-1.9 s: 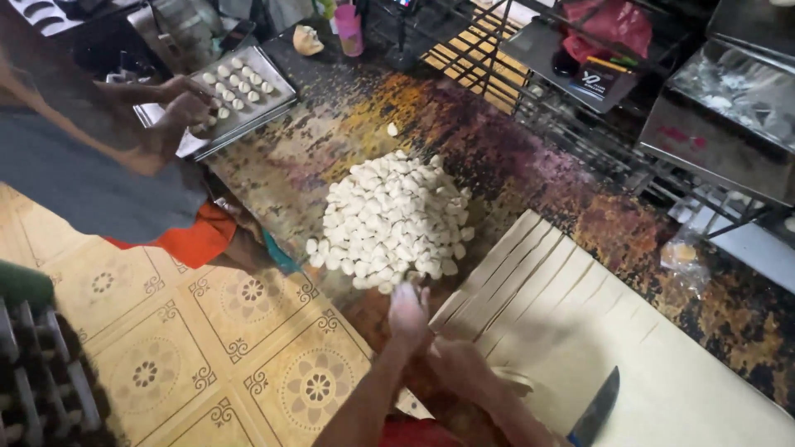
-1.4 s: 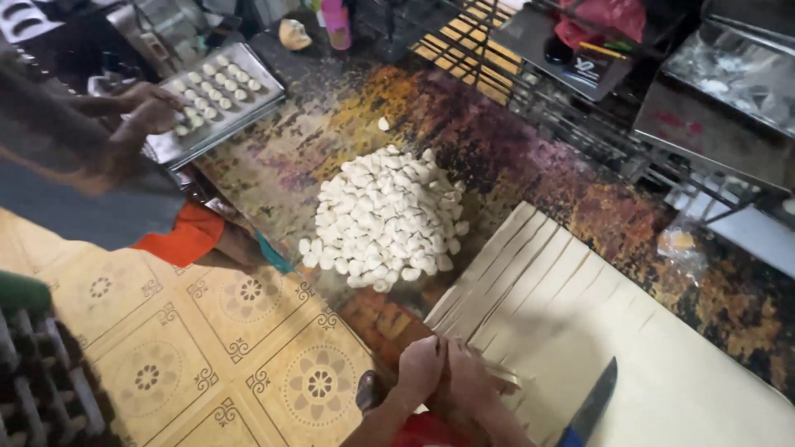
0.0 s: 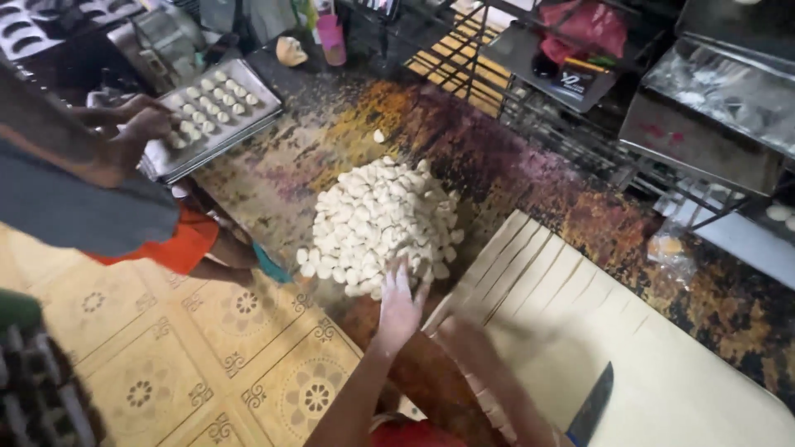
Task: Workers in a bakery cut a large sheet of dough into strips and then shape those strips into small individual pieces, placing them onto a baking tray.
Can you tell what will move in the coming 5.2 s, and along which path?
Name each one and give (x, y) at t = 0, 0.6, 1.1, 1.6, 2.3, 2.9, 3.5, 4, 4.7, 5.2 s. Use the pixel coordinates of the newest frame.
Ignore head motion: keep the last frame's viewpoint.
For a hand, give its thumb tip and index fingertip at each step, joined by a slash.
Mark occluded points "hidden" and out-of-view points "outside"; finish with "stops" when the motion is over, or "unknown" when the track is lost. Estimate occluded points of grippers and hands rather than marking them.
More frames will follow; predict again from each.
left hand: (425, 289)/(406, 263) (437, 336)/(431, 354) (423, 323)/(420, 305) (436, 338)/(428, 355) (436, 348)/(434, 367) (428, 334)/(426, 328) (442, 351)/(434, 369) (432, 297)/(419, 288) (468, 263)/(476, 257) (523, 227)/(515, 212)
right hand: (427, 342)/(446, 340) (437, 366)/(437, 362) (433, 344)/(437, 333) (432, 374)/(436, 371) (433, 378)/(433, 359) (424, 368)/(432, 350) (436, 379)/(433, 373) (469, 363)/(475, 362) (474, 357)/(477, 352) (444, 281)/(447, 282)

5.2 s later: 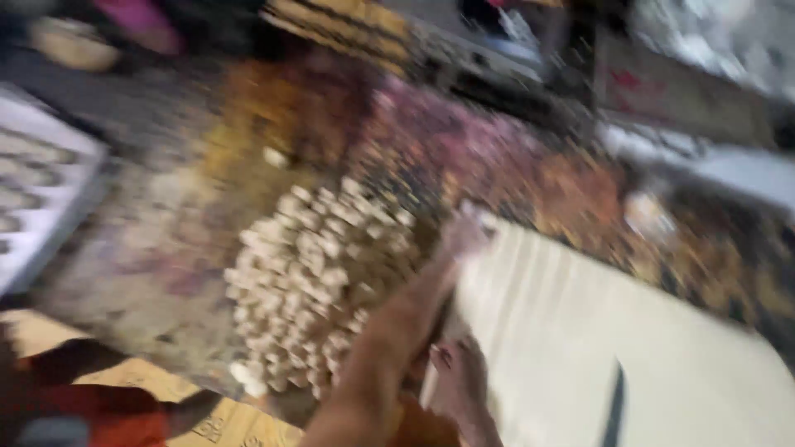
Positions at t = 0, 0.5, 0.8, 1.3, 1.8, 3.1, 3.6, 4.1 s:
long dough strip: (457, 279) (458, 309) (383, 381) (465, 445) (543, 390) (533, 370) (554, 397) (549, 384)
left hand: (497, 234)/(481, 212) (440, 333)/(423, 324) (343, 442)/(333, 421) outside outside (452, 422)/(452, 434) (447, 388)/(432, 385) outside
right hand: (435, 354)/(438, 350) (444, 345)/(477, 312) (447, 370)/(447, 354) (548, 443)/(525, 413) outside/(464, 433) unknown

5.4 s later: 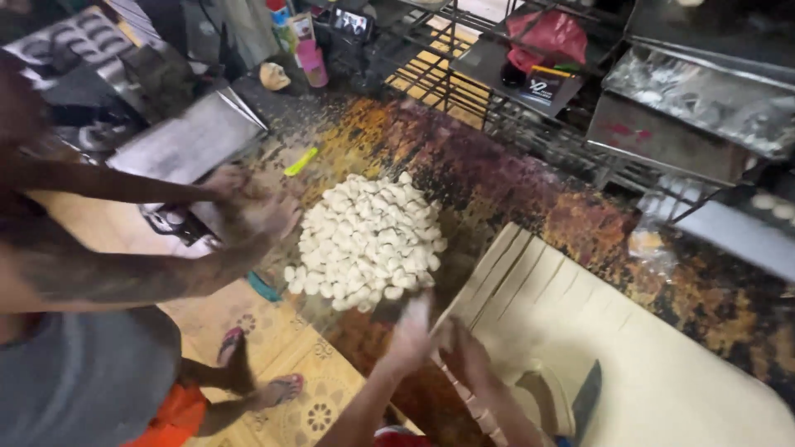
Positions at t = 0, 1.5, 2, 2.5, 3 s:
long dough strip: (544, 379) (550, 386) (540, 387) (537, 391) (542, 398)
left hand: (434, 335)/(427, 326) (439, 321)/(434, 312) (430, 311)/(423, 324) (445, 349)/(438, 359) (443, 347)/(440, 334)
right hand: (442, 338)/(437, 344) (459, 329)/(445, 327) (434, 372)/(438, 374) (442, 365)/(446, 361) (457, 334)/(446, 341)

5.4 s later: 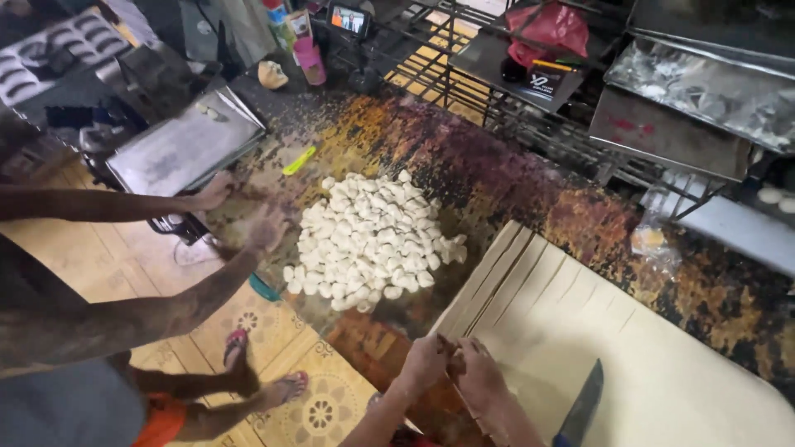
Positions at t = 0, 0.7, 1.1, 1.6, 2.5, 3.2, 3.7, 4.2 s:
left hand: (447, 346)/(444, 350) (442, 333)/(437, 309) (448, 338)/(439, 355) (438, 307)/(423, 282) (446, 345)/(433, 319) (435, 307)/(417, 282) (449, 353)/(442, 370) (451, 370)/(452, 370)
right hand: (453, 362)/(450, 340) (457, 336)/(441, 327) (446, 362)/(445, 376) (446, 336)/(439, 349) (460, 334)/(450, 346) (439, 360)/(449, 357) (441, 381)/(449, 371) (466, 391)/(451, 376)

